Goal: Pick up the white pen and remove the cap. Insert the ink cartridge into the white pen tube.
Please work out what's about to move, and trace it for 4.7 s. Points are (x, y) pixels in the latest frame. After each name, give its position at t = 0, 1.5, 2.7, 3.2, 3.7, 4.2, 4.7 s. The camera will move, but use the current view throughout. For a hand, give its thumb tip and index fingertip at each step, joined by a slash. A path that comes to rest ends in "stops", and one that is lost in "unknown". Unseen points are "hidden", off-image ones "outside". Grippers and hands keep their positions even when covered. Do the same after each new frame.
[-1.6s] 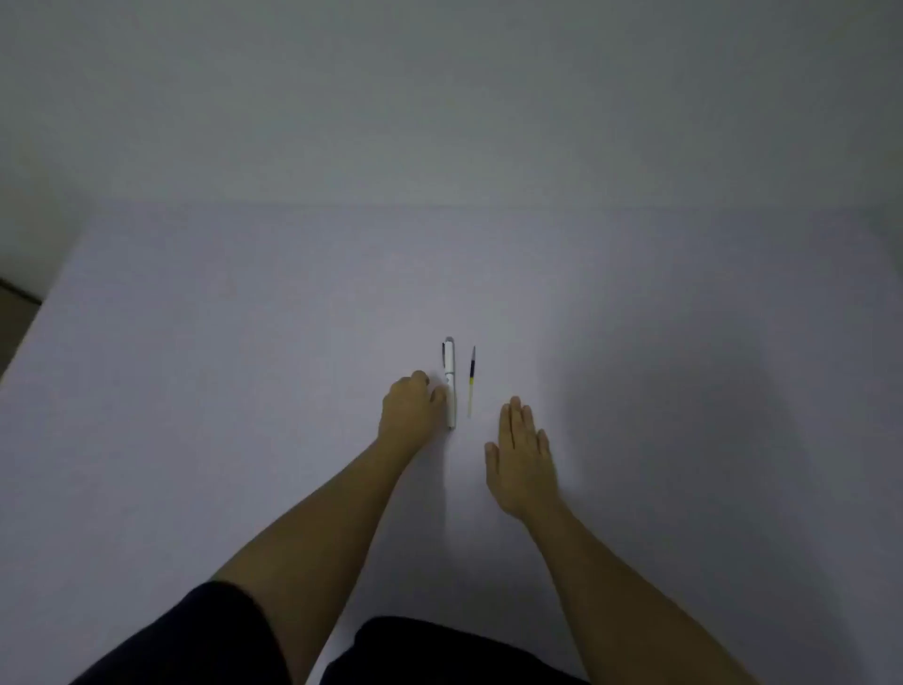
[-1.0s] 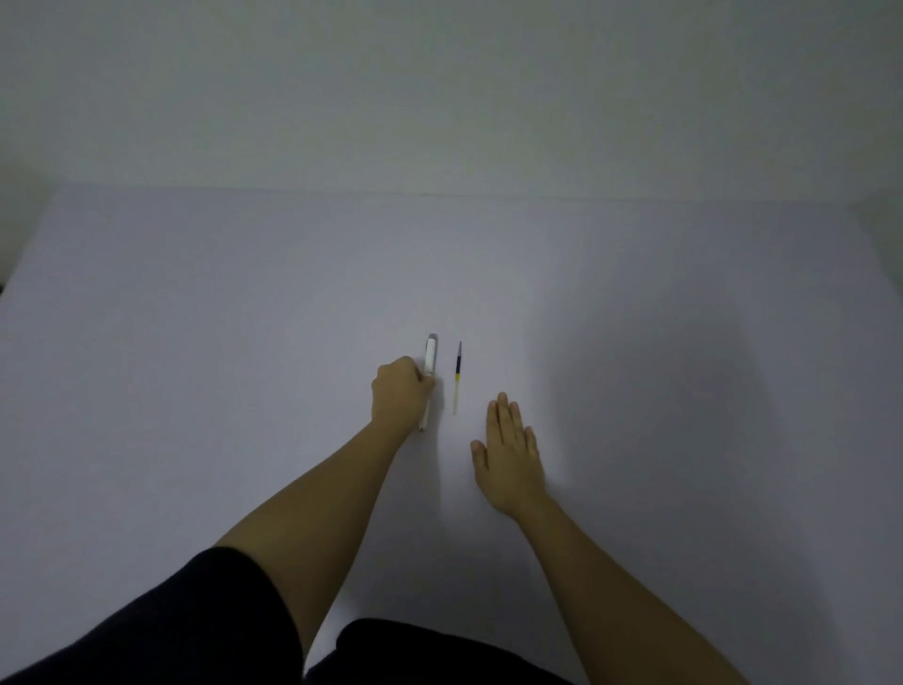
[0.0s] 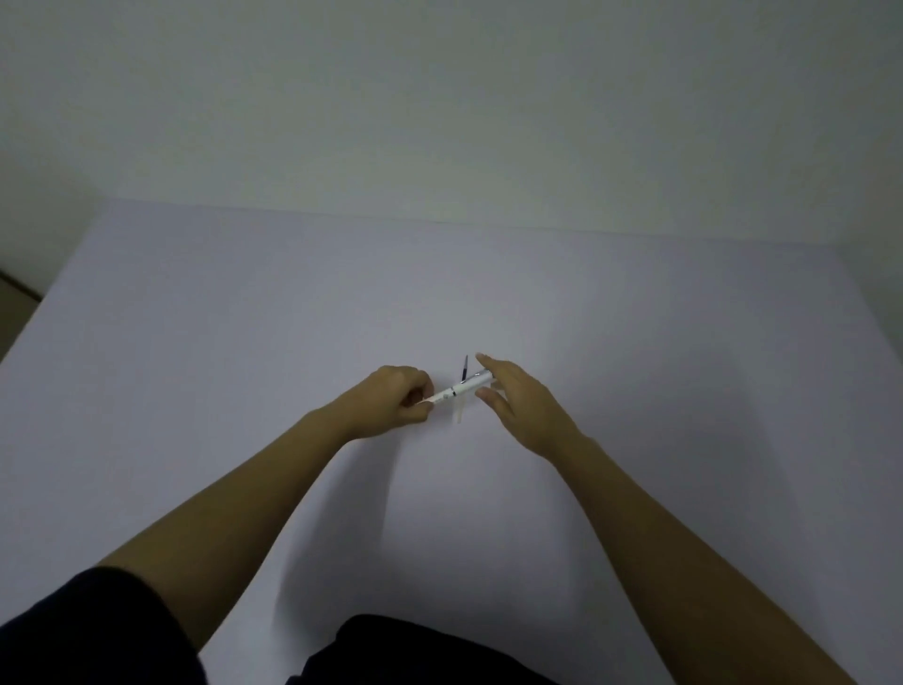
white pen barrel: (430, 401) (406, 383) (430, 364) (443, 371) (447, 369) (452, 359) (454, 364)
white pen cap with clip: (474, 383) (500, 406) (493, 409) stops
silver pen tip section: hidden (430, 354) (469, 362) (480, 368) (488, 355) (501, 346) (494, 358)
left hand: (424, 407)/(421, 406) (418, 377)/(426, 387) (431, 366)/(434, 371) (440, 369)/(442, 383) (445, 368)/(443, 377) (450, 360)/(446, 366) (451, 366)/(445, 369)
right hand: (480, 387)/(476, 360) (501, 387)/(504, 381) (474, 360)/(473, 376) (478, 369)/(475, 363) (492, 353)/(487, 346) (495, 354)/(492, 330) (494, 361)/(496, 352)

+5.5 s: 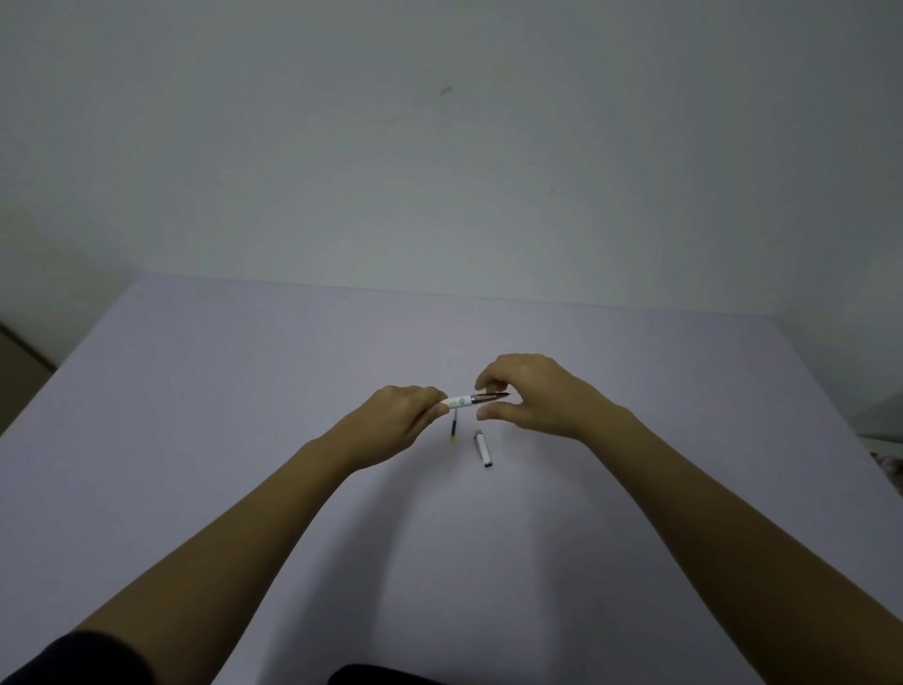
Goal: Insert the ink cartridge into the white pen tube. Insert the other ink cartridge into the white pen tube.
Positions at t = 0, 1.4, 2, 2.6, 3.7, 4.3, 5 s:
white pen barrel: (447, 404) (442, 394) (436, 397) (447, 381) (446, 398) (437, 413) (410, 374)
silver pen tip section: (490, 397) (483, 381) (489, 343) (508, 373) (489, 440) stops
white ink cartridge with black tip: hidden hidden (462, 374) (463, 354) (462, 366) (484, 377) (462, 425)
left hand: (444, 404)/(442, 404) (440, 394)/(438, 405) (434, 399)/(445, 407) (446, 386)/(457, 393) (446, 401)/(455, 408) (439, 419)/(439, 426) (411, 380)/(414, 388)
right hand: (477, 401)/(478, 396) (479, 390)/(476, 382) (484, 349)/(479, 344) (508, 383)/(504, 381) (475, 384)/(467, 387) (490, 351)/(490, 349) (463, 402)/(473, 403)

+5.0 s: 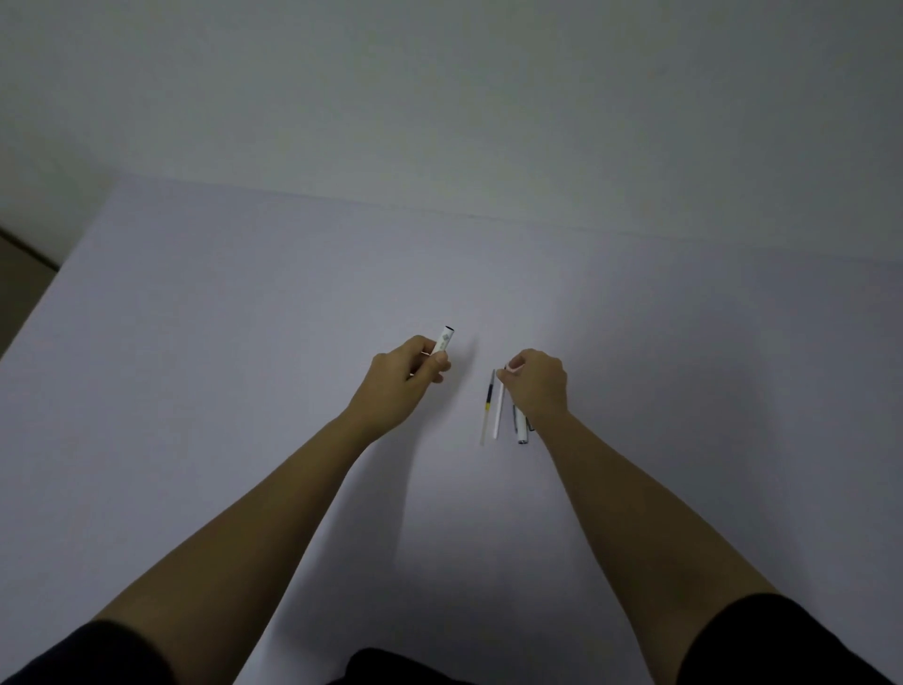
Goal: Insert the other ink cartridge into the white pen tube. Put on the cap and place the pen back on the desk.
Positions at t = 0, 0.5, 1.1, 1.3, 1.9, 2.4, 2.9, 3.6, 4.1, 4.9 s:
white pen barrel: (440, 345) (443, 350) (393, 361) (403, 361) (459, 354) (472, 359) (480, 353) (460, 335) (456, 351) (455, 368)
silver pen tip section: (532, 429) (532, 429) (532, 429) (532, 429) (532, 429) (532, 429) (532, 429) (534, 417) (538, 395) (549, 346)
clear ink cartridge with yellow band: (487, 407) (478, 408) (437, 382) (446, 337) (538, 343) (537, 361) (522, 366) (495, 328) (489, 342) (493, 371)
left hand: (441, 353)/(445, 361) (444, 357)/(447, 362) (392, 366)/(395, 374) (399, 363)/(405, 369) (454, 355)/(460, 364) (466, 360)/(473, 369) (479, 355)/(481, 359) (452, 336)/(465, 350) (451, 353)/(459, 364) (452, 370)/(460, 379)
right hand: (502, 369)/(513, 369) (480, 394)/(489, 391) (440, 368)/(438, 374) (452, 326)/(455, 327) (548, 326)/(548, 326) (539, 340)/(539, 340) (529, 340)/(521, 339) (533, 412)/(542, 402) (537, 396)/(536, 389) (552, 342)/(555, 337)

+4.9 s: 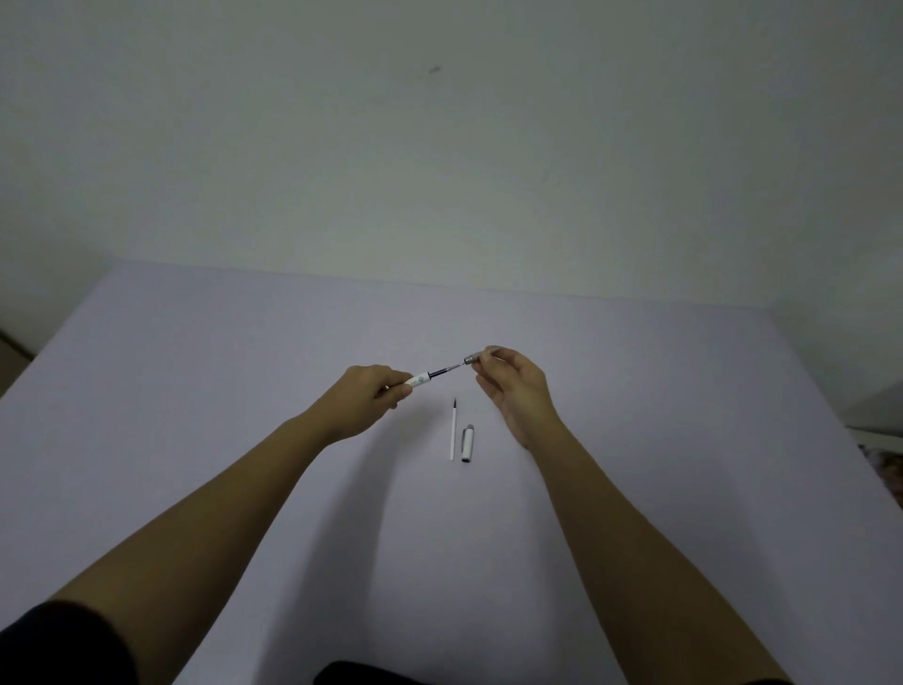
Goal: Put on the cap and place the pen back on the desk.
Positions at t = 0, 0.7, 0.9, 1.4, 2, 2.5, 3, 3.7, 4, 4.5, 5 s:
white pen barrel: (409, 383) (421, 381) (420, 379) (424, 376) (425, 377) (427, 372) (430, 371) stops
silver pen tip section: (480, 356) (459, 372) (459, 374) (463, 370) (462, 373) (467, 366) (469, 369) stops
left hand: (407, 383)/(414, 393) (416, 381)/(418, 394) (418, 379)/(409, 395) (423, 376)/(423, 388) (420, 375)/(417, 388) (425, 370)/(424, 383) (425, 372)/(423, 385) (431, 371)/(430, 384) stops
right hand: (485, 356)/(486, 352) (460, 369)/(464, 360) (454, 374)/(457, 369) (456, 354)/(466, 357) (459, 371)/(460, 368) (461, 370)/(461, 355) (463, 368)/(463, 362) (465, 372)/(463, 356) (463, 366)/(462, 354) (466, 369)/(465, 363) (473, 364)/(468, 362)

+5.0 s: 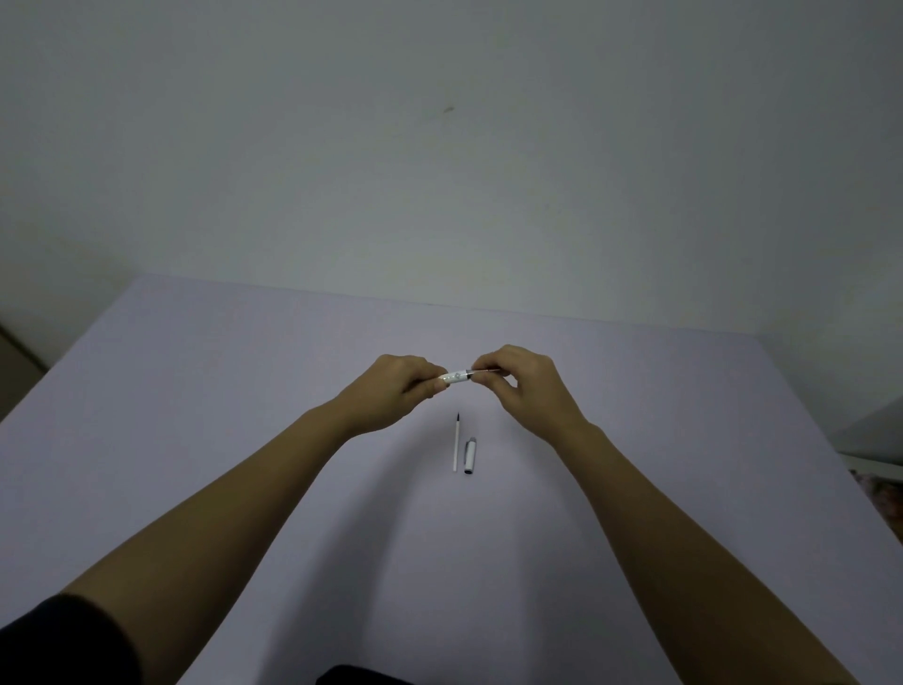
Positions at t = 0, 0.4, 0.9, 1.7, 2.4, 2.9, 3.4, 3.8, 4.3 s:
white pen barrel: (444, 379) (436, 382) (423, 363) (405, 386) (414, 376) (426, 368) (437, 403) (435, 447) (437, 436)
white pen cap with clip: (470, 455) (470, 455) (476, 448) (490, 371) (493, 347) (472, 350) (464, 371) (441, 415) (438, 410)
silver pen tip section: (483, 373) (472, 368) (458, 349) (437, 374) (452, 364) hidden hidden hidden hidden
left hand: (443, 379)/(436, 391) (434, 381)/(426, 399) (420, 363)/(415, 380) (404, 385)/(396, 405) (413, 376)/(405, 395) (425, 370)/(418, 387) (441, 407)/(421, 435) (437, 452)/(426, 474) (439, 438)/(433, 447)
right hand: (479, 372)/(474, 370) (487, 367)/(490, 349) (478, 437)/(491, 446) (489, 369)/(489, 370) (494, 348)/(492, 346) (471, 349)/(463, 348) (461, 370)/(454, 373) (488, 427)/(491, 419) (472, 458)/(487, 430)

